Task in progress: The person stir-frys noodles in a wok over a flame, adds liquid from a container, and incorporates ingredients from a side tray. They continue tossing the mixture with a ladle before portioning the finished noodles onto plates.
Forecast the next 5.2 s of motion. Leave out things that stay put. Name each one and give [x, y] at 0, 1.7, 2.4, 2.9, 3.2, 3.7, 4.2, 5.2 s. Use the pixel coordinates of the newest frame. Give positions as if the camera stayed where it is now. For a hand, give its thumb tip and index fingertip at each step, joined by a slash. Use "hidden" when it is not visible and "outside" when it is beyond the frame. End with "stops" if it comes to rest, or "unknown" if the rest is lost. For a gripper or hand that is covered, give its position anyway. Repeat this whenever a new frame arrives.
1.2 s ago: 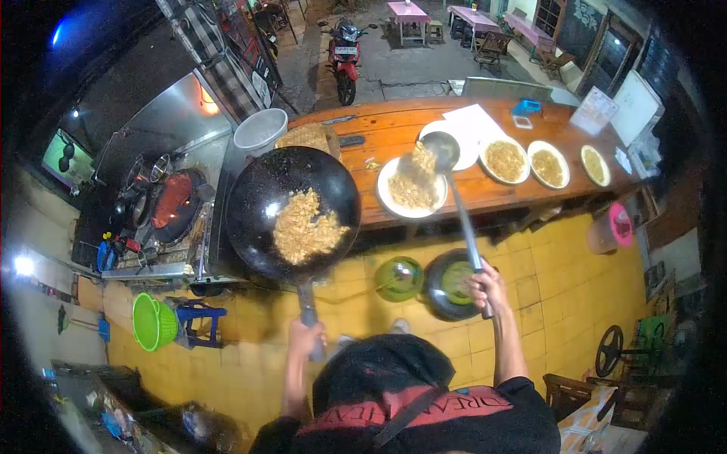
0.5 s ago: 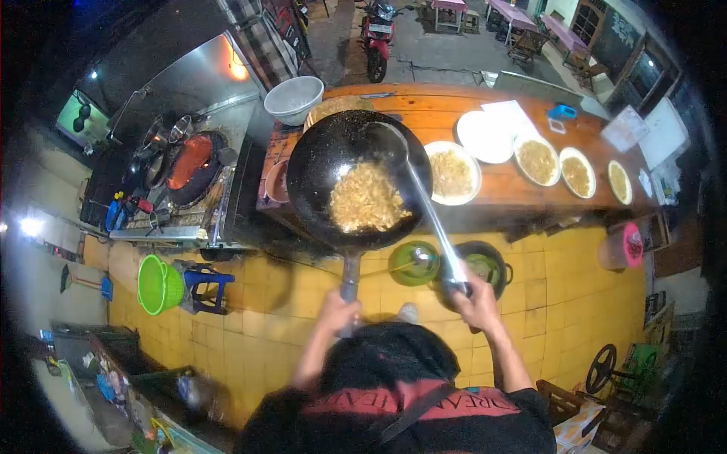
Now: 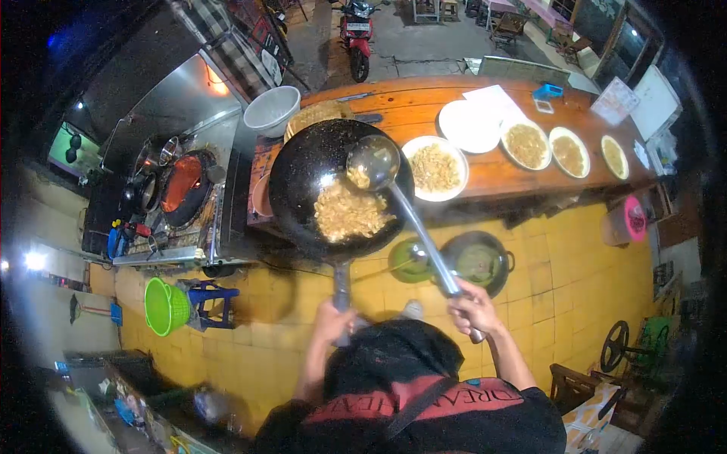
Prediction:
black wok: [341, 188] [284, 193] [232, 163] [250, 151] [252, 137] stops
long metal ladle: [416, 222] [339, 198] [267, 156] [333, 215] [393, 326] [462, 435] outside [473, 444]
left hand: [355, 310]/[349, 310] [348, 279]/[343, 284] [238, 225]/[237, 229] [239, 196]/[236, 203] [299, 244]/[298, 238] [402, 435]/[397, 430] [430, 448]/[433, 443] [410, 445]/[413, 436]
right hand: [454, 305]/[449, 274] [422, 205]/[408, 186] [276, 210]/[284, 196] [287, 281]/[314, 270] [321, 354]/[363, 361] outside outside outside

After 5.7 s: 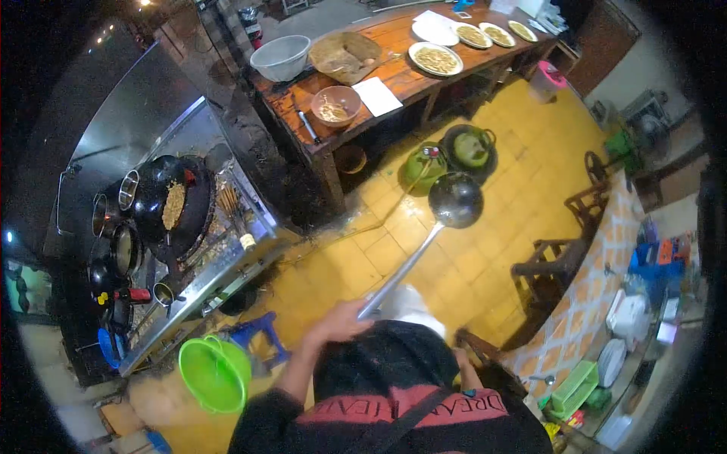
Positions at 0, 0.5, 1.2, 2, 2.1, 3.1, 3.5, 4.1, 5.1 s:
long metal ladle: [416, 252] [410, 151] [408, 128] [170, 225] [169, 227] hidden hidden hidden [157, 215]
translucent plastic sauce jug: outside outside outside outside outside outside outside [447, 331] [139, 259]
metal sauce spoon: [479, 453] [479, 453] [479, 453] [479, 453] [479, 453] [479, 453] [475, 426] [456, 338] [153, 255]
left hand: [373, 322]/[373, 311] [373, 205]/[365, 207] [369, 171]/[361, 172] [185, 230]/[190, 238] [182, 225]/[189, 233] [489, 416]/[502, 412] [483, 446]/[492, 442] [412, 343]/[416, 333] [143, 285]/[138, 283]
right hand: [444, 351]/[444, 347] [428, 246]/[427, 249] [418, 231]/[417, 234] [417, 326]/[422, 327] [424, 329]/[429, 329] outside outside [459, 370]/[461, 368] [147, 238]/[151, 240]

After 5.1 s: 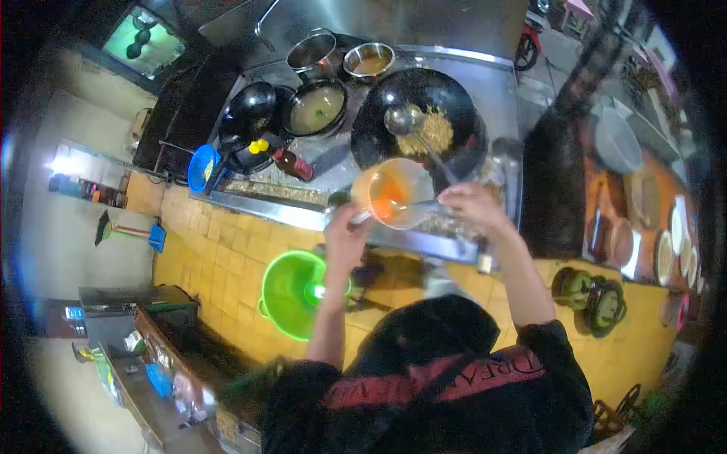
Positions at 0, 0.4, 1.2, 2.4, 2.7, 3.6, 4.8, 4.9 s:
long metal ladle: [432, 154] [432, 154] [432, 154] hidden hidden hidden outside outside
translucent plastic sauce jug: [394, 193] [357, 149] [385, 145] [523, 372] outside outside stops
metal sauce spoon: [416, 205] [427, 122] [399, 156] [529, 386] hidden hidden outside outside
left hand: [369, 221]/[361, 209] [350, 171]/[341, 176] [362, 162]/[354, 154] [501, 350]/[517, 341] [501, 340]/[506, 329] [481, 207]/[482, 192] outside outside
right hand: [442, 196]/[440, 200] [451, 119]/[454, 128] [411, 156]/[409, 156] [519, 400]/[523, 395] outside outside outside outside

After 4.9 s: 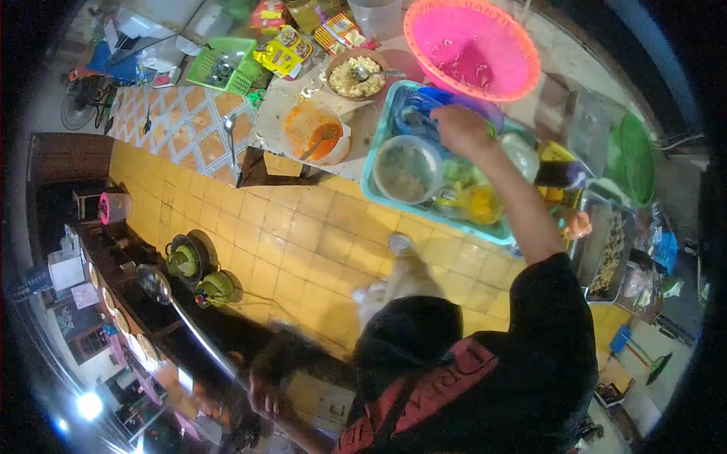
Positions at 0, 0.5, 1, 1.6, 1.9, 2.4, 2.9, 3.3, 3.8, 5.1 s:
long metal ladle: [198, 334] [234, 292] [291, 266] [332, 281] [347, 290] [259, 382] outside outside outside outside
left hand: [248, 390]/[251, 381] [297, 378]/[296, 372] [339, 386]/[333, 380] [344, 399]/[343, 386] [346, 401]/[346, 386] [319, 425]/[323, 413] outside outside/[364, 453] outside [329, 451]/[331, 450]
right hand: [446, 124]/[440, 119] [446, 140]/[444, 138] [430, 187]/[428, 186] [444, 188]/[433, 180] [436, 182]/[432, 175] [304, 394]/[305, 383] outside [302, 452]/outside outside [298, 453]/outside

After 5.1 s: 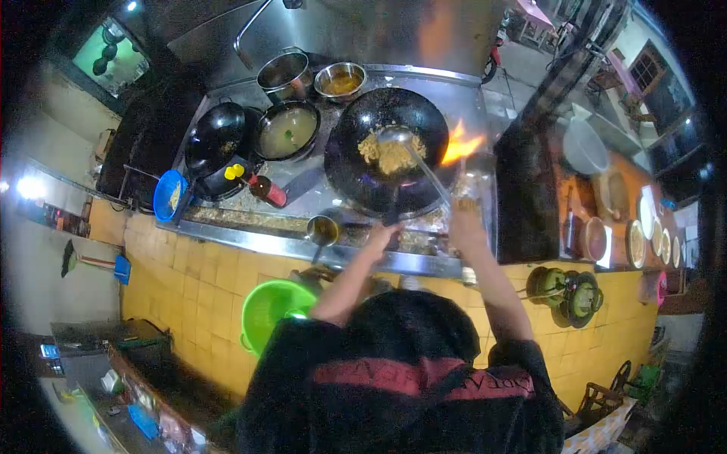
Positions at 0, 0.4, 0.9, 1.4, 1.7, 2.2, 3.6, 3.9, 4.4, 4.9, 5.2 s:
black wok: [391, 138] [392, 136] [392, 169] [397, 149] [394, 157] [393, 140] [400, 165] [397, 158] [390, 167] [388, 138] [388, 137]
long metal ladle: [429, 176] [416, 181] [427, 192] [431, 203] [433, 204] [429, 158] [439, 199] [439, 197] [447, 177] [432, 172] [411, 177]
left hand: [400, 225]/[398, 228] [402, 225]/[401, 227] [421, 218]/[420, 226] [408, 229]/[407, 237] [413, 239]/[409, 252] [400, 225]/[398, 227] [415, 268]/[410, 275] [405, 250]/[405, 261] [411, 266]/[409, 273] [400, 224]/[395, 226] [399, 226]/[396, 228]
right hand: [456, 218]/[456, 193] [442, 225]/[444, 206] [479, 235]/[471, 208] [477, 254]/[472, 228] [479, 250]/[472, 228] [461, 229]/[464, 198] [472, 250]/[466, 230] [473, 258]/[466, 233] [490, 243]/[488, 214] [453, 228]/[457, 200] [436, 226]/[437, 215]

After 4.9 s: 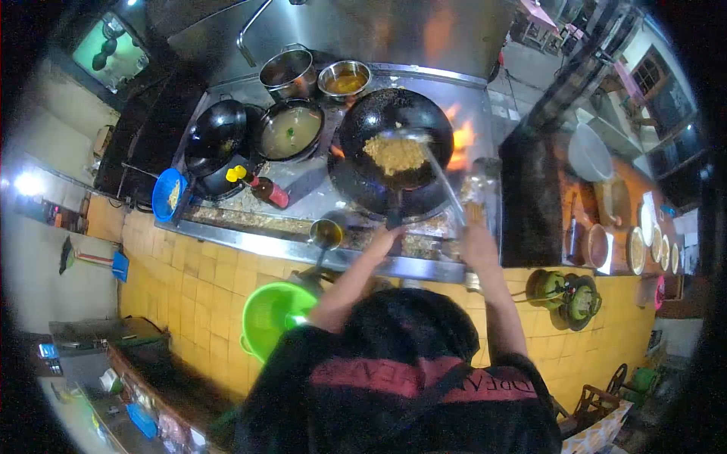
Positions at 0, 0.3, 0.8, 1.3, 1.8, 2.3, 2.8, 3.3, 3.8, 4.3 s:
black wok: [395, 140] [393, 139] [388, 175] [394, 164] [393, 169] [396, 173] [405, 160] [406, 149] [451, 169] [535, 205]
long metal ladle: [441, 177] [420, 181] [431, 201] [433, 216] [426, 210] [426, 214] [443, 212] [434, 167] [532, 240] [615, 372]
left hand: [406, 227]/[401, 229] [405, 229]/[402, 231] [431, 234]/[428, 243] [409, 241]/[405, 248] [409, 266]/[406, 274] [413, 274]/[410, 286] [405, 249]/[403, 257] [401, 228]/[398, 232] [420, 227]/[411, 238] [501, 289]/[499, 297]
right hand: [459, 234]/[465, 206] [443, 231]/[444, 219] [477, 246]/[470, 219] [471, 269]/[470, 243] [462, 275]/[464, 252] [467, 274]/[466, 252] [483, 268]/[479, 244] [451, 244]/[457, 218] [509, 304]/[522, 285] [589, 394]/[594, 390]

